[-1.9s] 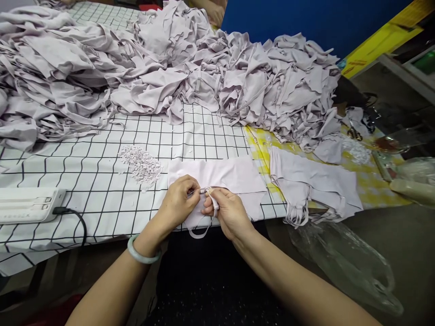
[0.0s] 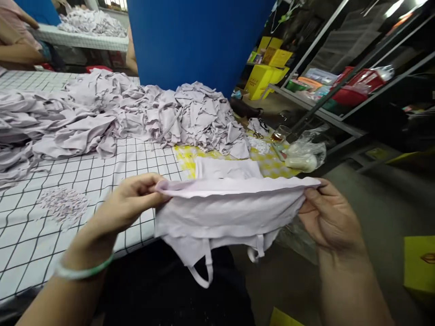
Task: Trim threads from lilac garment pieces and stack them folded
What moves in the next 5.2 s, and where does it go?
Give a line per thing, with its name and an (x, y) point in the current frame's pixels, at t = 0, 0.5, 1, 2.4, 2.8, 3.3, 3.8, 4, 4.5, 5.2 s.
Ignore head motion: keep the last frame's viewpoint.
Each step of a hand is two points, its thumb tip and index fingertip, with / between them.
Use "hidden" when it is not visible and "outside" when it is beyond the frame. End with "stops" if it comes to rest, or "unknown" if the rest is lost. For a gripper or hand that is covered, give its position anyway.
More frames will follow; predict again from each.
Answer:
lilac strappy garment: (228, 216) (230, 177) (229, 177) (234, 179) stops
lilac strappy garment: hidden hidden hidden (166, 127) (148, 119) (132, 199) (43, 175) (108, 182) (147, 198) (145, 195)
left hand: (167, 198)/(167, 195) (209, 163)/(203, 160) (216, 170)/(213, 158) (164, 183)/(166, 177) (126, 166)/(132, 166) (140, 199)/(134, 185) (57, 170)/(47, 151) (90, 170)/(90, 150) (121, 225)/(130, 214) (134, 207)/(129, 215)
right hand: (302, 188)/(305, 181) (257, 161)/(260, 162) (246, 167)/(248, 159) (162, 155)/(160, 154) (149, 151)/(150, 155) (129, 283)/(115, 296) (150, 126)/(147, 122) (127, 148)/(123, 142) (188, 203)/(180, 201) (178, 202)/(165, 201)

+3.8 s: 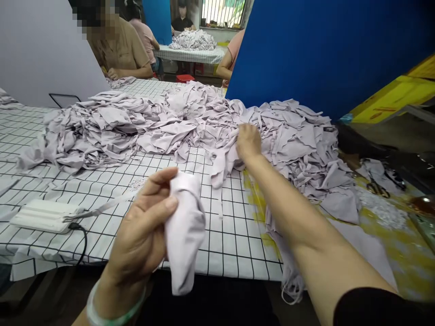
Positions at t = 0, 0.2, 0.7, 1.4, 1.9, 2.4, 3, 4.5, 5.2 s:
lilac strappy garment: (185, 226) (206, 218) (215, 227) (219, 228) (197, 222) (204, 219) (201, 241) (214, 263) (209, 242)
left hand: (176, 197)/(171, 172) (198, 201)/(199, 176) (186, 245)/(195, 235) (201, 232)/(193, 236) (183, 191)/(179, 196) (168, 216)/(175, 209) (163, 225)/(166, 228) (176, 239)/(177, 241) (177, 213)/(182, 196)
right hand: (232, 142)/(229, 135) (221, 173)/(213, 160) (256, 253)/(247, 244) (252, 254)/(237, 244) (270, 318)/(259, 311) (246, 211)/(243, 207) (239, 247)/(245, 223) (255, 253)/(260, 254) (229, 194)/(234, 195)

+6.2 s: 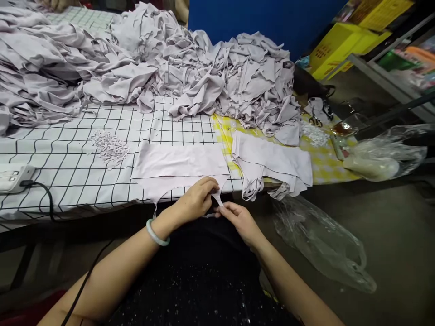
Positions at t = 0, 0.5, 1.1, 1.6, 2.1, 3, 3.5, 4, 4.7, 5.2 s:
lilac strappy garment: (180, 168) (180, 167) (170, 159) (177, 163) (175, 159) (174, 158) (174, 158) (179, 164) (179, 173) (171, 167)
left hand: (209, 195)/(222, 193) (220, 196)/(222, 200) (202, 168)/(202, 166) (199, 181)/(202, 183) (193, 168)/(196, 171) (195, 166)/(196, 170) (196, 167)/(197, 172) (201, 167)/(207, 156) (142, 201)/(157, 199) (159, 208)/(167, 205)
right hand: (219, 206)/(215, 207) (242, 165)/(234, 161) (206, 166)/(203, 177) (204, 187)/(203, 194) (201, 175)/(198, 179) (203, 166)/(200, 171) (199, 168)/(197, 172) (209, 194)/(206, 203) (146, 212)/(149, 213) (155, 193)/(151, 190)

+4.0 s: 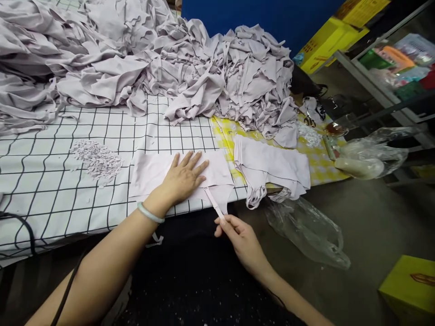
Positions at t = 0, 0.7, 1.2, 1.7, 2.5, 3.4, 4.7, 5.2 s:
lilac strappy garment: (180, 177) (184, 191) (175, 187) (177, 181) (179, 184) (179, 187) (180, 187) (179, 184)
left hand: (203, 177)/(209, 164) (143, 224)/(160, 221) (162, 228)/(171, 224) (161, 228)/(168, 227) (159, 226)/(168, 224) (159, 226)/(168, 223) (157, 224)/(165, 224) (158, 224)/(163, 224)
right hand: (217, 210)/(212, 218) (150, 239)/(151, 237) (168, 235)/(159, 225) (174, 182)/(171, 178) (184, 209)/(176, 208) (166, 230)/(148, 236) (156, 217)/(150, 217) (165, 171)/(165, 170)

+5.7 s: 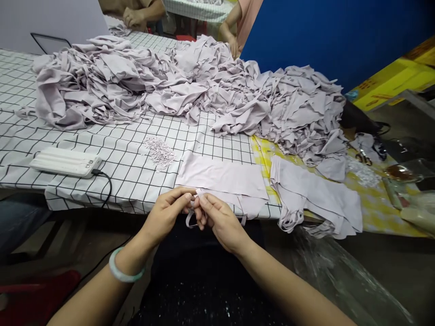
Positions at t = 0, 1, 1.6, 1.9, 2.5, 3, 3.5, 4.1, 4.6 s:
lilac strappy garment: (221, 183) (221, 182) (222, 180) (223, 177) (222, 175) (222, 174) (223, 177) (222, 183) (337, 227)
left hand: (193, 197)/(199, 196) (204, 214)/(200, 215) (200, 191)/(207, 189) (201, 178)/(204, 182) (205, 178)/(204, 182) (204, 178)/(205, 183) (200, 185)/(207, 181) (191, 160)/(189, 158) (288, 189)/(271, 179)
right hand: (201, 195)/(196, 206) (202, 213)/(204, 230) (210, 196)/(207, 206) (208, 184)/(204, 188) (209, 177)/(206, 183) (207, 179)/(205, 183) (211, 219)/(201, 224) (255, 169)/(261, 173) outside

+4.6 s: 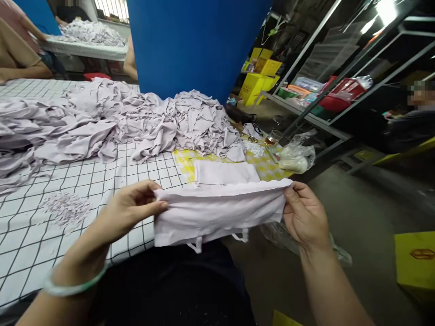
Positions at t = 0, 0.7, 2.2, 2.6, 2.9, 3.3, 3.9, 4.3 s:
lilac strappy garment: (219, 211) (227, 179) (231, 178) (229, 176) (231, 182) stops
lilac strappy garment: (155, 140) (155, 140) (155, 140) (155, 140) (155, 140) (143, 147) (133, 206) (143, 223)
left hand: (167, 205)/(159, 200) (204, 164)/(202, 156) (227, 185)/(225, 172) (227, 186)/(226, 173) (196, 167)/(191, 153) (129, 175)/(126, 168) (114, 193)/(111, 177) (118, 252)/(131, 237)
right hand: (283, 188)/(284, 185) (255, 167)/(257, 164) (229, 210)/(231, 212) (226, 218)/(225, 219) (203, 186)/(206, 179) (133, 154)/(129, 154) (144, 173)/(142, 174) (183, 222)/(173, 222)

